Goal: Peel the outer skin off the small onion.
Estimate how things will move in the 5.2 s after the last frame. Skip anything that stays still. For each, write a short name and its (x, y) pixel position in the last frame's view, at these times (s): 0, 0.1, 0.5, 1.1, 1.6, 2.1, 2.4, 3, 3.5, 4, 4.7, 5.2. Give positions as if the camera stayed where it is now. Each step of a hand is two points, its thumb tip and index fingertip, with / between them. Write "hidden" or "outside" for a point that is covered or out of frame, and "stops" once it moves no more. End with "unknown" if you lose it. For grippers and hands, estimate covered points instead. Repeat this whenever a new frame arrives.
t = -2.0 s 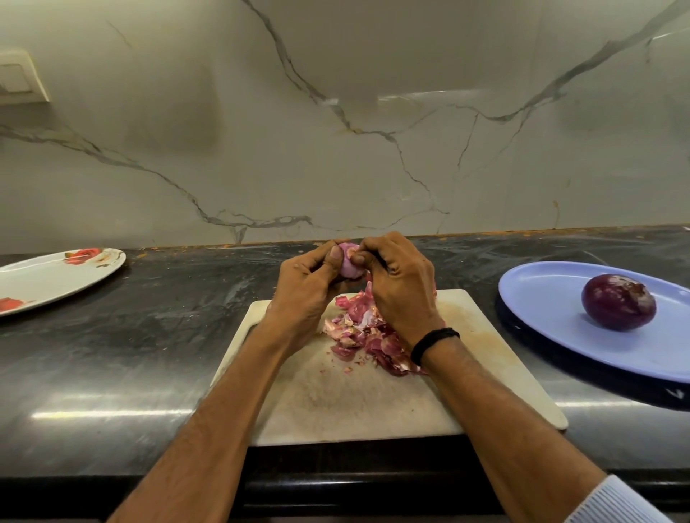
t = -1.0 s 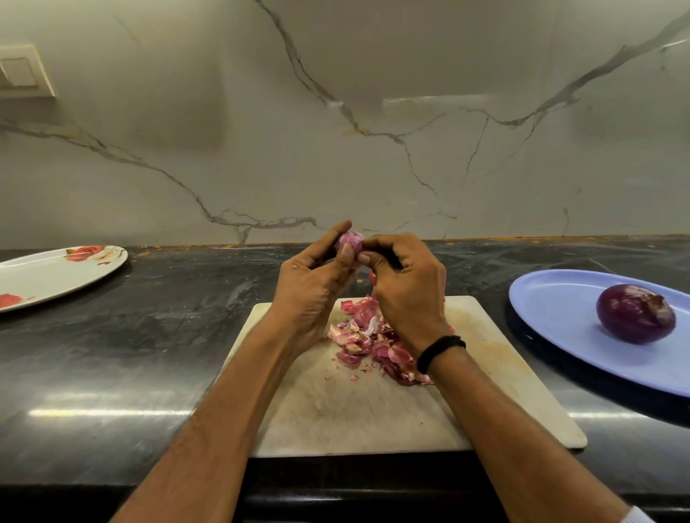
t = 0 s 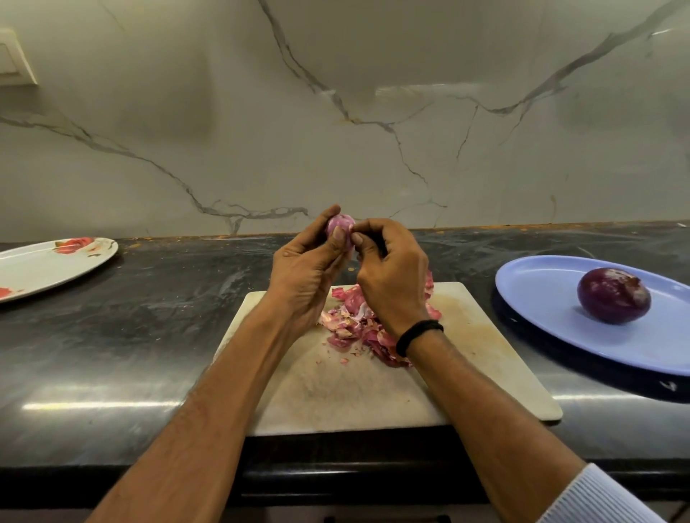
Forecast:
left hand: (343, 236)/(341, 216) (342, 235)/(337, 215) (338, 231)/(342, 219) (344, 244)/(342, 221) (340, 237)/(342, 216) (343, 240)/(341, 214) (344, 242)/(343, 218) (341, 236)/(341, 216) (344, 237)/(344, 214) (350, 245)/(348, 218) (318, 223)/(346, 230) (321, 222)/(341, 224)
right hand: (361, 234)/(359, 231) (357, 236)/(355, 228) (360, 234)/(357, 223) (367, 238)/(362, 232) (366, 234)/(362, 229) (370, 235)/(364, 226) (370, 234)/(365, 229) (367, 232)/(363, 227) (371, 233)/(368, 229) (377, 239)/(372, 237) (349, 242)/(362, 222) (346, 246)/(353, 227)

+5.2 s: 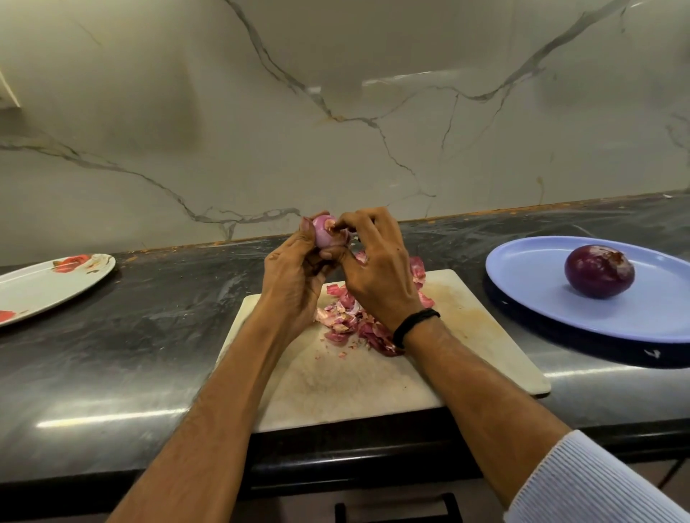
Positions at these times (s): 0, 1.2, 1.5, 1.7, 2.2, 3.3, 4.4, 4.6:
right hand: (335, 244)/(341, 225) (336, 245)/(339, 241) (334, 245)/(341, 223) (341, 243)/(340, 225) (341, 237)/(347, 235) (374, 242)/(363, 234) (331, 254)/(338, 228) (337, 253)/(339, 232)

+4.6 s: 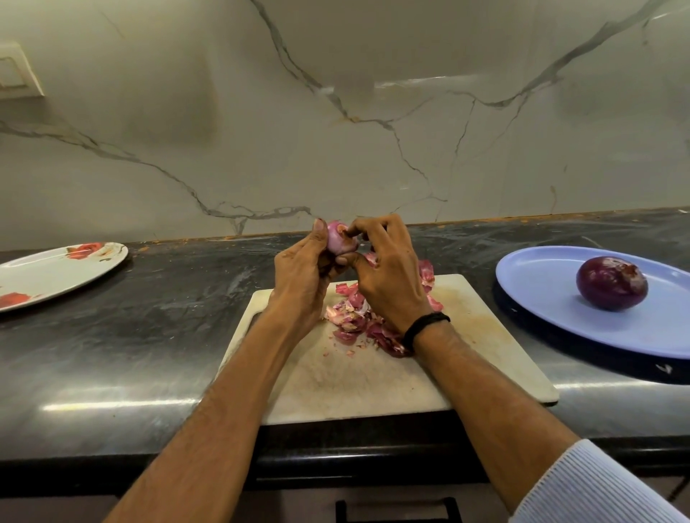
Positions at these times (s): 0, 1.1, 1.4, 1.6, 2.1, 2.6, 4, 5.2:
left hand: (323, 223)/(344, 233) (319, 224)/(344, 236) (328, 229)/(351, 240) (325, 229)/(350, 241) (316, 224)/(335, 233) (319, 230)/(341, 232) (323, 231)/(338, 228) (326, 236)/(343, 236)
right hand: (349, 252)/(352, 231) (363, 240)/(353, 232) (364, 245)/(358, 244) (366, 254)/(359, 252) (366, 244)/(362, 232) (333, 258)/(351, 232) (348, 245)/(352, 238) (361, 252)/(351, 253)

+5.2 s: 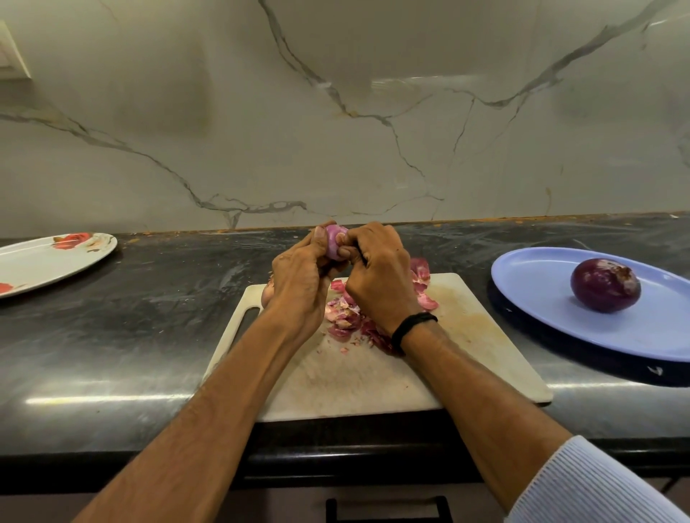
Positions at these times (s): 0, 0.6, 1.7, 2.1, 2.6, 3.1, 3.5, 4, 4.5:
small pink onion: (336, 243) (341, 244) (331, 232) (333, 229) (337, 232) (348, 237) (336, 232) (339, 234) (345, 238)
left hand: (322, 231)/(340, 231) (324, 233)/(350, 239) (325, 238)/(330, 226) (330, 252)/(334, 215) (338, 255)/(338, 216) (345, 242)/(344, 224) (330, 236)/(332, 224) (329, 225)/(339, 227) (337, 228)/(348, 233)
right hand: (357, 248)/(347, 249) (369, 248)/(357, 248) (349, 234)/(351, 233) (354, 237)/(354, 228) (358, 240)/(354, 234) (371, 246)/(361, 251) (369, 244)/(365, 230) (360, 239)/(350, 228) (368, 241)/(357, 229)

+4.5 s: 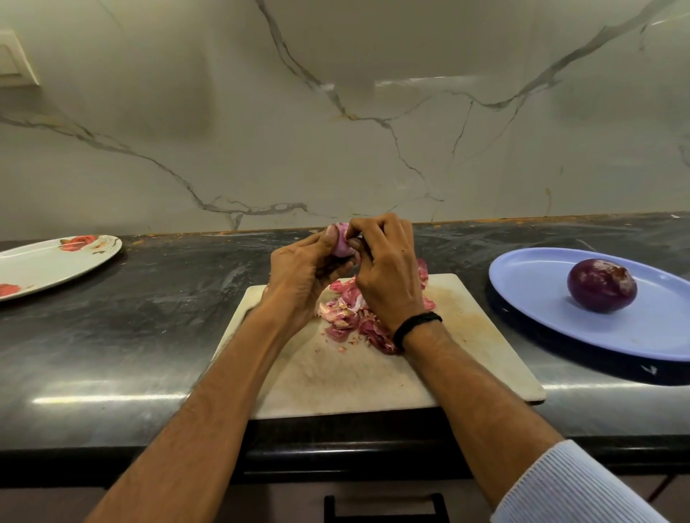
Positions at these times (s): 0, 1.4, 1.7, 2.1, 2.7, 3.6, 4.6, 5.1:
small pink onion: (343, 239) (327, 230) (330, 232) (343, 240) (341, 238) (350, 239) (539, 283) hidden
left hand: (335, 229)/(346, 234) (310, 217)/(331, 230) (318, 219)/(332, 233) (336, 231)/(343, 231) (352, 260)/(322, 210) (345, 250)/(332, 219) (367, 258)/(341, 217) (291, 247)/(253, 216)
right hand: (366, 243)/(355, 231) (376, 242)/(364, 236) (357, 242)/(354, 231) (363, 248)/(360, 251) (380, 224)/(364, 241) (372, 224)/(359, 233) (531, 278)/(535, 271) (526, 278)/(532, 274)

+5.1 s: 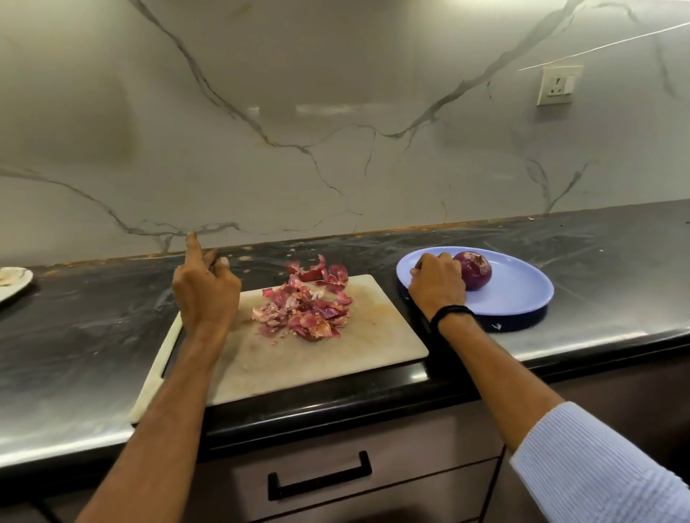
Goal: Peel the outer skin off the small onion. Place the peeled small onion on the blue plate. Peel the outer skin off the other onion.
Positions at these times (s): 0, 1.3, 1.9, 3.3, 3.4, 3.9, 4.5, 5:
left hand: (221, 261)/(183, 236) (234, 246)/(259, 263) (242, 243)/(250, 256) (243, 250)/(256, 255) (243, 248)/(255, 255) (245, 246)/(259, 251) (245, 253)/(260, 250) (242, 252)/(255, 254)
right hand: (417, 271)/(423, 268) (263, 284)/(265, 244) (257, 277)/(264, 239) (275, 260)/(270, 253) (277, 259)/(272, 252) (305, 253)/(290, 241) (267, 257)/(268, 243) (278, 255)/(273, 250)

